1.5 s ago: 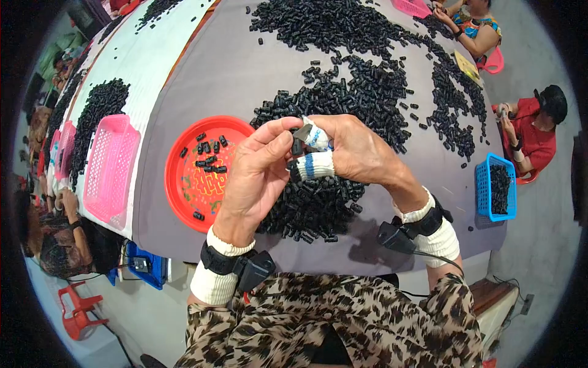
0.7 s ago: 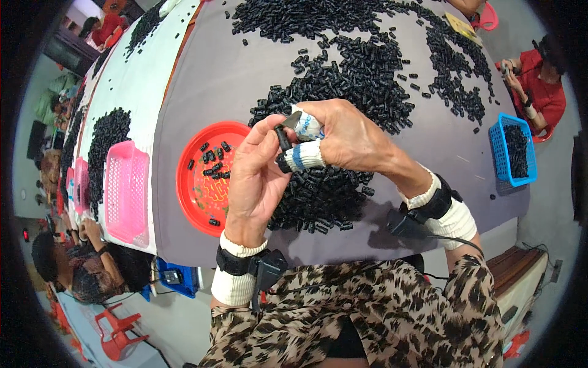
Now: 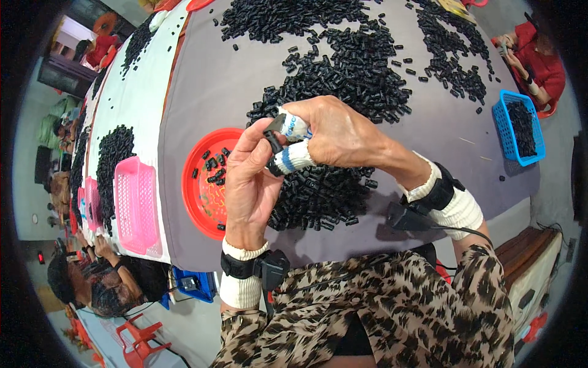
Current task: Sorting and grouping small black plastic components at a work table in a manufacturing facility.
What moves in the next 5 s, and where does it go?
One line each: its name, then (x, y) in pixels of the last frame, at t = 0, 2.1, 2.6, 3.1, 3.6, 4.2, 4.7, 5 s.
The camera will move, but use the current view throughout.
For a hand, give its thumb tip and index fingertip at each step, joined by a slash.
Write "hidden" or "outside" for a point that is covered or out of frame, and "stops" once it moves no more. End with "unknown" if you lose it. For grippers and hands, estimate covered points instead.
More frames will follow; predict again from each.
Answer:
small blade with cloth-wrapped handle: (282, 123) (291, 130) (286, 136) (283, 128) (291, 124) (287, 135) stops
small black plastic component: (274, 142) (283, 147) (282, 151) (275, 145) (279, 141) (283, 151) stops
left hand: (254, 144)/(265, 119) (265, 144)/(275, 122) (262, 144)/(272, 126) (256, 143)/(268, 120) (259, 135)/(274, 119) (261, 140)/(275, 126) (264, 137)/(277, 123) (259, 139)/(274, 123)
right hand: (283, 161)/(291, 142) (292, 172)/(297, 152) (285, 172)/(296, 153) (281, 164)/(285, 146) (284, 161)/(294, 142) (287, 171)/(295, 149) (289, 168)/(297, 151) (289, 175)/(297, 150)

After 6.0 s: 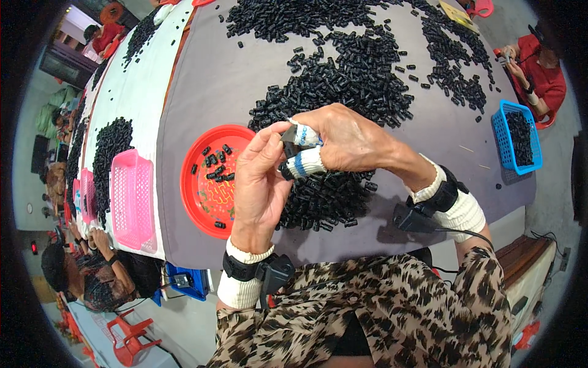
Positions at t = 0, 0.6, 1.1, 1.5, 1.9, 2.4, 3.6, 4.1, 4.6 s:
small blade with cloth-wrapped handle: (295, 134) (325, 96) (352, 101) (366, 108) (369, 110) (366, 123) (295, 109) (290, 108) (287, 103)
small black plastic component: (289, 149) (255, 144) (232, 141) stops
left hand: (271, 135)/(286, 122) (252, 148)/(251, 137) (374, 183)/(381, 164) (331, 157)/(344, 147) (297, 148)/(304, 136) (327, 159)/(324, 148) (253, 133)/(261, 112) stops
right hand: (295, 166)/(302, 146) (337, 112)/(330, 112) (359, 120)/(352, 119) (375, 129)/(369, 129) (377, 131)/(370, 130) (369, 139)/(367, 140) (281, 151)/(287, 128) (274, 146)/(285, 123) (276, 139)/(291, 119)

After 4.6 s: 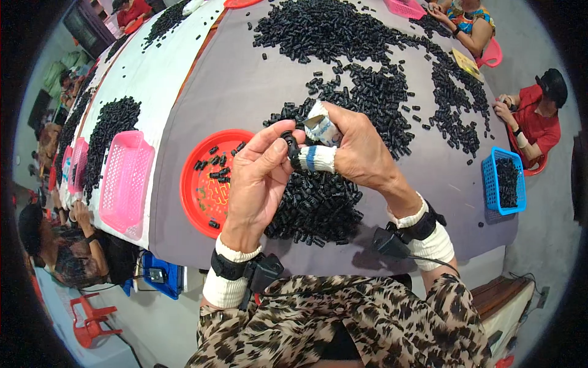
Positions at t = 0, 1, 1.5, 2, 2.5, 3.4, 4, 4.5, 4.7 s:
small blade with cloth-wrapped handle: (316, 121) (304, 143) (306, 150) (309, 140) (311, 138) (307, 145) (304, 154) stops
small black plastic component: (292, 147) (296, 156) (298, 156) (298, 153) (302, 151) (296, 156) (299, 166) stops
left hand: (281, 142)/(289, 121) (277, 148)/(292, 131) (282, 150)/(294, 133) (283, 148)/(295, 129) (296, 154)/(300, 136) (282, 155)/(293, 134) (283, 158)/(293, 140) (287, 157)/(296, 142) (292, 159)/(299, 144)
right hand: (300, 150)/(316, 136) (300, 174)/(308, 155) (302, 176)/(312, 163) (298, 173)/(310, 152) (313, 164)/(317, 150) (301, 176)/(309, 159) (305, 182)/(308, 169) stops

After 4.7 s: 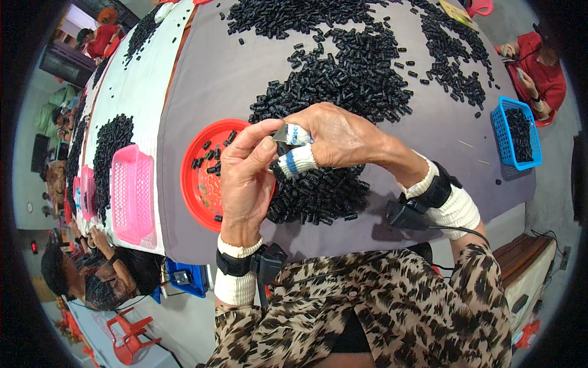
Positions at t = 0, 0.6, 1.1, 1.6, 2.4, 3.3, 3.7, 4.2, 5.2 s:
small blade with cloth-wrapped handle: (286, 133) (287, 131) (290, 134) (298, 133) (307, 107) (343, 111) (290, 99) (282, 99) (276, 103)
small black plastic component: (281, 148) (280, 147) (283, 149) (289, 147) (220, 156) hidden hidden hidden hidden
small black plastic component: hidden hidden hidden hidden hidden hidden (271, 128) (258, 120) (256, 122)
left hand: (268, 141)/(275, 123) (265, 142)/(271, 122) (271, 141)/(275, 123) (276, 140)/(282, 123) (220, 150)/(218, 139) (327, 162)/(327, 155) (251, 130)/(259, 116) (239, 120)/(248, 99) (242, 125)/(249, 100)
right hand: (288, 167)/(293, 150) (286, 172)/(294, 149) (287, 167)/(298, 151) (292, 167)/(303, 152) (310, 130)/(319, 124) (346, 126)/(348, 130) (284, 129)/(292, 123) (269, 133)/(280, 119) (266, 142)/(282, 121)

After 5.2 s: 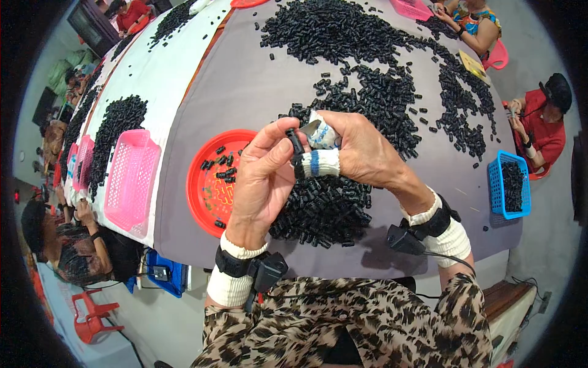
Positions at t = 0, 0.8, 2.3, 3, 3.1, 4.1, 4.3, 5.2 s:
small blade with cloth-wrapped handle: (314, 128) (312, 145) (316, 151) (321, 139) (320, 140) (315, 150) (315, 150) (323, 145)
small black plastic component: (295, 142) (311, 156) (321, 158) (318, 151) (317, 152) (317, 160) (318, 160) (318, 155)
left hand: (283, 141)/(292, 120) (292, 148)/(302, 131) (298, 150)/(308, 134) (294, 145)/(305, 130) (292, 144)/(304, 130) (296, 148)/(306, 137) (294, 149)/(305, 136) (299, 154)/(306, 141)
right hand: (300, 161)/(314, 145) (303, 177)/(311, 159) (308, 181)/(318, 163) (308, 171)/(319, 155) (308, 172)/(318, 156) (309, 177)/(317, 164) stops

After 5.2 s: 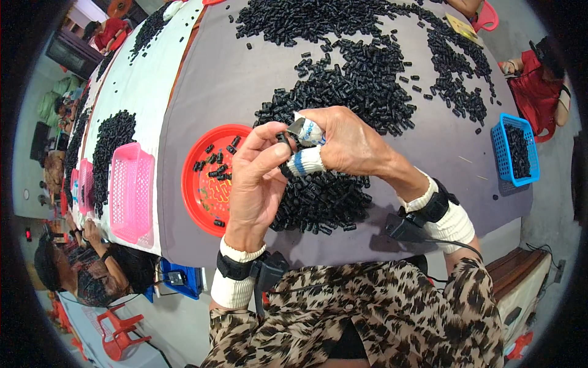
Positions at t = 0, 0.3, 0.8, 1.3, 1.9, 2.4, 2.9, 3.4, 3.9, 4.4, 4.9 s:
small blade with cloth-wrapped handle: (301, 128) (298, 129) (299, 125) (292, 139) (291, 142) (291, 146) (291, 144) (311, 100) (349, 109) (343, 121) (322, 115)
small black plastic component: (283, 142) (274, 145) (263, 149) (275, 152) (284, 157) (284, 158) (283, 156) (221, 158) (231, 186) stops
left hand: (275, 142)/(282, 127) (287, 140)/(287, 126) (253, 143)/(261, 131) (259, 144)/(274, 134) (271, 144)/(281, 132) (273, 145)/(281, 133) (270, 145)/(279, 132) (221, 154)/(221, 145) (331, 162)/(326, 151) (335, 166)/(338, 162) (293, 154)/(287, 147)
right hand: (290, 167)/(303, 148) (288, 167)/(303, 146) (293, 157)/(306, 143) (288, 175)/(297, 155) (288, 174)/(294, 153) (286, 175)/(292, 156) (285, 174)/(291, 155) (320, 124)/(314, 119) (356, 127)/(357, 130) (344, 140)/(350, 143) (317, 140)/(321, 137)

